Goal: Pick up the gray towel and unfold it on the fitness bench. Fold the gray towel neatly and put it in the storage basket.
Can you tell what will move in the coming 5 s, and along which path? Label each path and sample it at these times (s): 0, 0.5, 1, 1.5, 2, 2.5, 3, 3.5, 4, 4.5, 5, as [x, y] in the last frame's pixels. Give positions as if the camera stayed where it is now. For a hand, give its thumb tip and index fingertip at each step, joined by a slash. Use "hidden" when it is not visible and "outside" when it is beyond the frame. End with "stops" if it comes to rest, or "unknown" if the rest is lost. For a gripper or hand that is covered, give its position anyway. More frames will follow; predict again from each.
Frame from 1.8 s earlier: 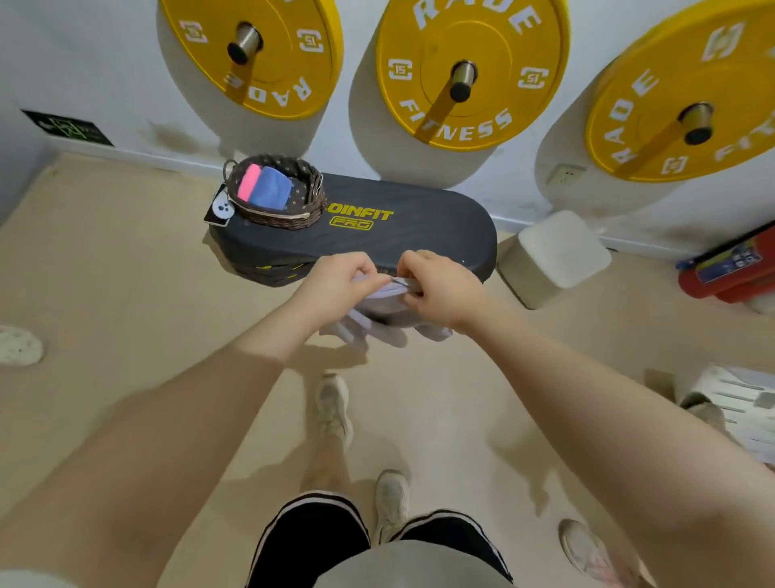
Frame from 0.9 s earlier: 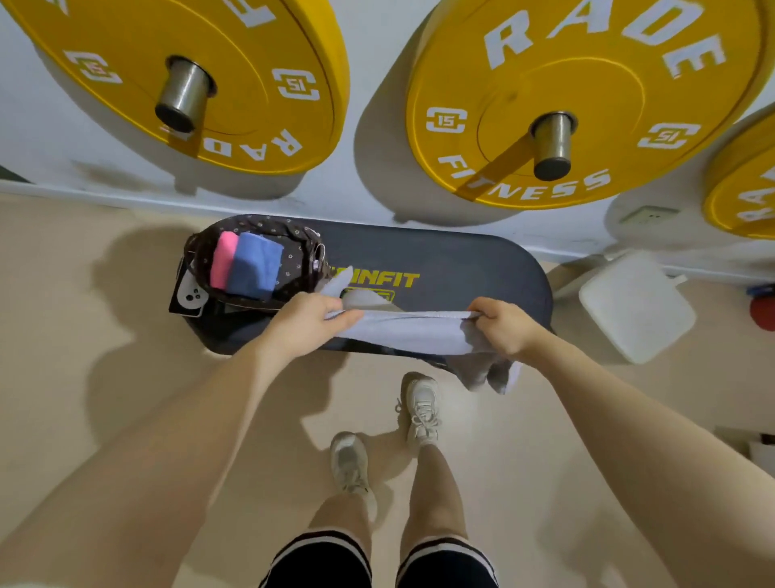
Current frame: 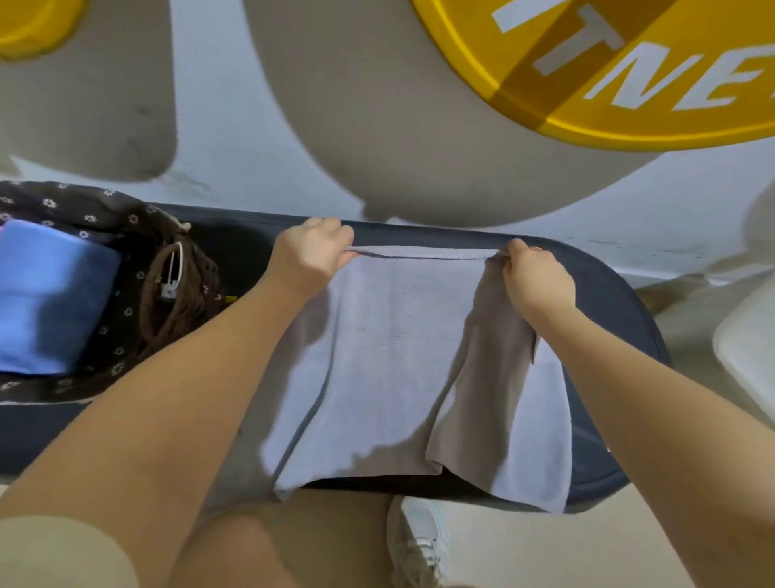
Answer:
gray towel: [412, 370] [391, 353] [399, 363] [397, 372] [353, 388] [363, 341] [363, 347] [387, 364] [466, 374] [481, 383] [444, 387]
left hand: [352, 256]/[330, 260] [269, 320]/[270, 297] [266, 388]/[229, 350] [263, 381]/[245, 378] [182, 394]/[173, 379] [377, 388]/[390, 374] [533, 470]/[544, 430] [576, 454]/[567, 444] [716, 466]/[696, 466] [458, 382]/[450, 367] [254, 415]/[223, 416]
right hand: [523, 260]/[518, 255] [295, 276]/[296, 262] [326, 328]/[312, 305] [319, 327]/[322, 318] [260, 227]/[242, 197] [494, 365]/[472, 346] [570, 372]/[553, 357] [615, 317]/[606, 296] [692, 317]/[672, 274] [462, 307]/[452, 291] [255, 338]/[243, 331]

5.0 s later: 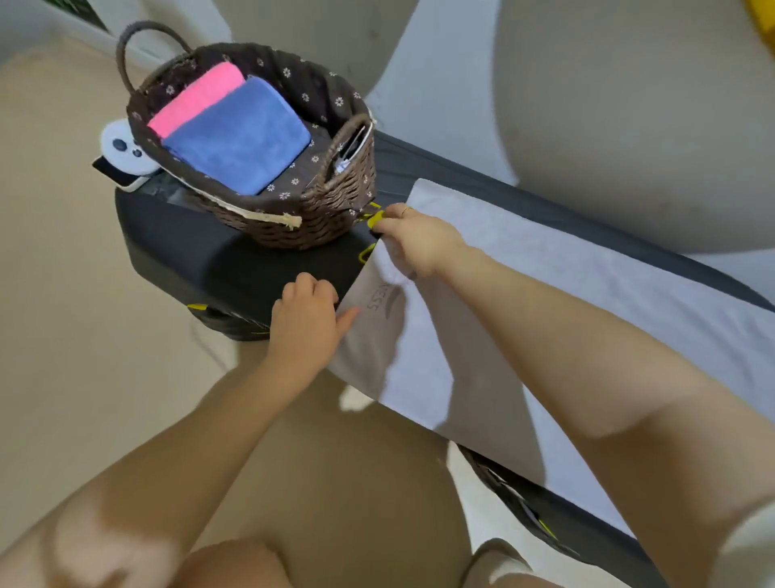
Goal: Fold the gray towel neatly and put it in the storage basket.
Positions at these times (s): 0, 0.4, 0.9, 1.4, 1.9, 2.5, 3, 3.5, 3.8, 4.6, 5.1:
gray towel: [551, 358] [546, 362] [476, 309] [433, 273] [528, 302] [526, 317] [537, 312] [527, 323] [523, 323] [536, 322] [544, 318]
left hand: [354, 304]/[327, 295] [353, 290]/[340, 301] [300, 204]/[289, 208] [281, 148]/[269, 154] [559, 336]/[545, 340] [628, 382]/[617, 389] [662, 363]/[657, 379] [671, 431]/[656, 427] [691, 450]/[661, 438] [488, 408]/[483, 384] [385, 389]/[434, 387]
right hand: [383, 239]/[373, 232] [432, 194]/[419, 185] [424, 104]/[394, 105] [450, 55]/[421, 32] [648, 219]/[634, 188] [651, 258]/[669, 268] [680, 234]/[694, 215] [687, 266]/[694, 268] [694, 265]/[699, 267] [653, 445]/[648, 445] [630, 469]/[642, 473]

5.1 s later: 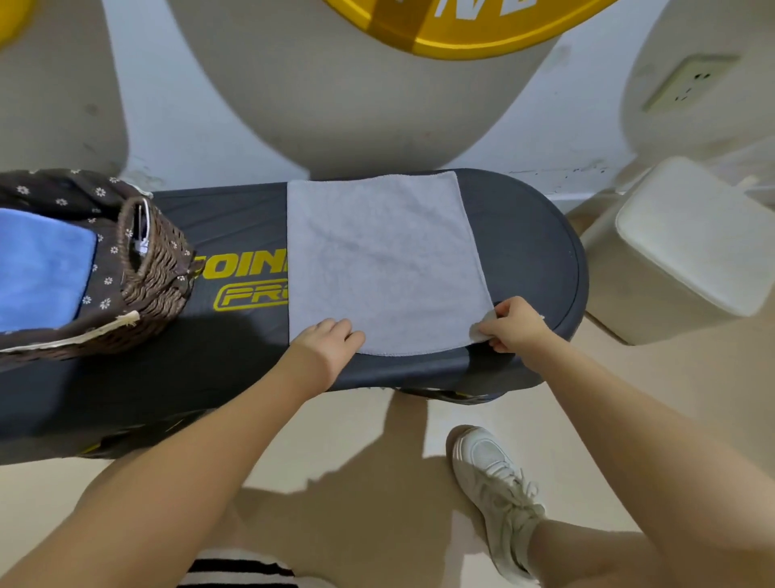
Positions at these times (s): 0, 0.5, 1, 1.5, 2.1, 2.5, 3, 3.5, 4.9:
gray towel: [384, 263] [390, 290] [390, 290] [390, 290] [390, 290] [390, 290] [393, 298] [388, 293] [380, 281]
left hand: [303, 389]/[336, 362] [361, 315]/[365, 310] [367, 299]/[335, 260] [370, 294]/[339, 256] [384, 374]/[374, 364] [309, 400]/[378, 350] [303, 362]/[318, 369] [301, 283]/[311, 292] [367, 310]/[334, 274]
right hand: [476, 325]/[485, 321] [427, 283]/[427, 262] [419, 249]/[421, 216] [398, 254]/[391, 224] [467, 384]/[456, 347] [496, 353]/[473, 327] [508, 328]/[517, 346] [478, 246]/[479, 260] [421, 261]/[428, 229]

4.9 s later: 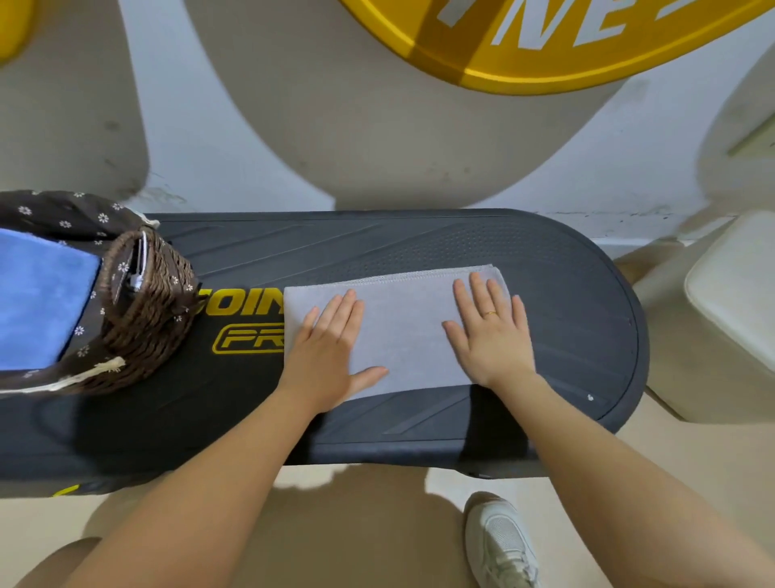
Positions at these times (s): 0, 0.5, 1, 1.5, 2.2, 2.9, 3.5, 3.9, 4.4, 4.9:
gray towel: [400, 333] [404, 335] [385, 329] [359, 334] [363, 336] [370, 338] [407, 328] [401, 321] [413, 349] [411, 353]
left hand: [381, 368]/[349, 319] [444, 349]/[425, 277] [474, 375]/[460, 296] [362, 332]/[379, 309] [335, 339]/[325, 299] [331, 333]/[318, 323] [410, 323]/[397, 297] [419, 307]/[414, 291] [362, 338]/[367, 308] [403, 357]/[393, 306]
right hand: [448, 319]/[460, 278] [508, 326]/[522, 309] [450, 317]/[448, 293] [369, 338]/[373, 332] [357, 339]/[382, 291] [401, 366]/[397, 314] [440, 310]/[436, 305] [416, 323]/[424, 307] [385, 385]/[387, 369] [426, 380]/[466, 340]

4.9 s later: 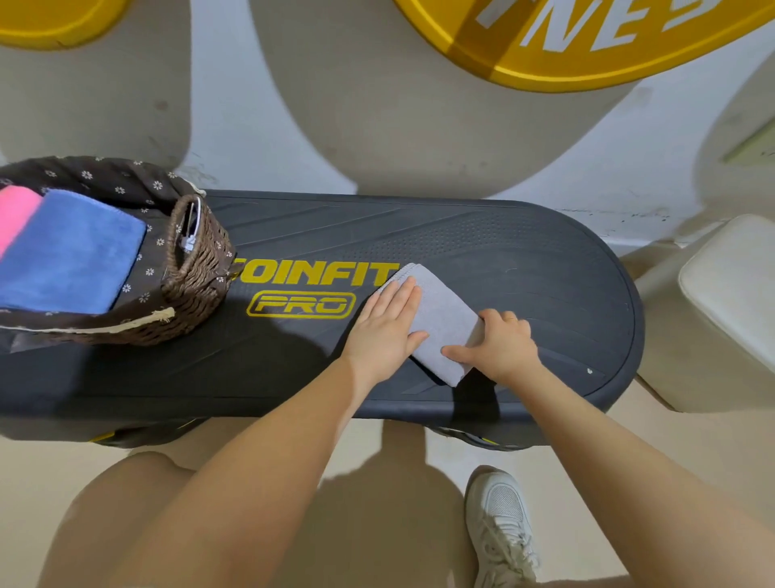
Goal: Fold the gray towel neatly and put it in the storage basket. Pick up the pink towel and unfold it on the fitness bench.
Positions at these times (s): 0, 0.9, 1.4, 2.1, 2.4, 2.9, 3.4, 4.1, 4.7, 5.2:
gray towel: [430, 321] [123, 291] [78, 242] [104, 250] [86, 243] [94, 240] stops
left hand: [422, 325]/[414, 280] [97, 314]/[87, 253] [41, 251]/[13, 222] [141, 287]/[134, 294] [122, 290]/[123, 313] outside unknown
right hand: [442, 347]/[478, 315] [126, 218]/[140, 211] [88, 200]/[92, 195] [130, 261]/[140, 259] [117, 252]/[125, 249] outside unknown

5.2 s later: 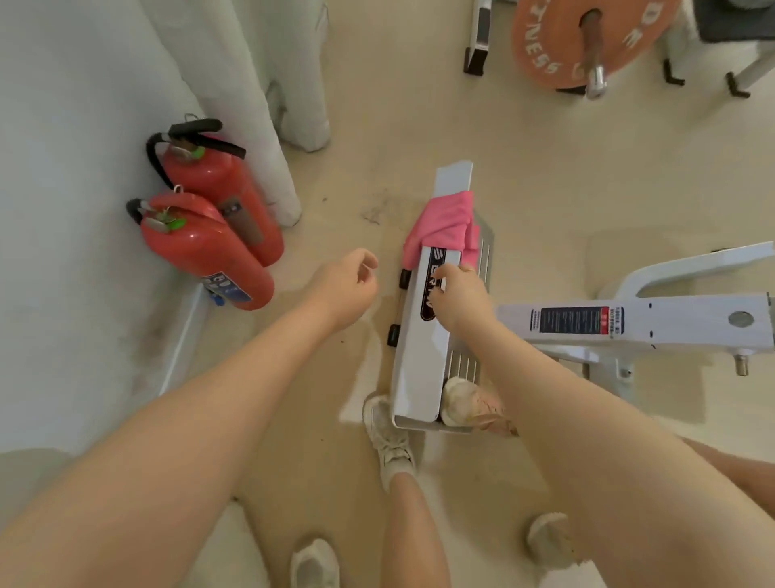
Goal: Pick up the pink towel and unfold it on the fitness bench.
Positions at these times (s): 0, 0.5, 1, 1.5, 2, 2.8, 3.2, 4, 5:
pink towel: [443, 225] [444, 223] [397, 269] [262, 557] outside hidden hidden outside outside
left hand: [371, 270]/[379, 263] [390, 252]/[394, 248] [349, 279]/[354, 268] outside unknown
right hand: [444, 284]/[439, 271] [464, 245]/[463, 228] [412, 253]/[406, 256] outside unknown

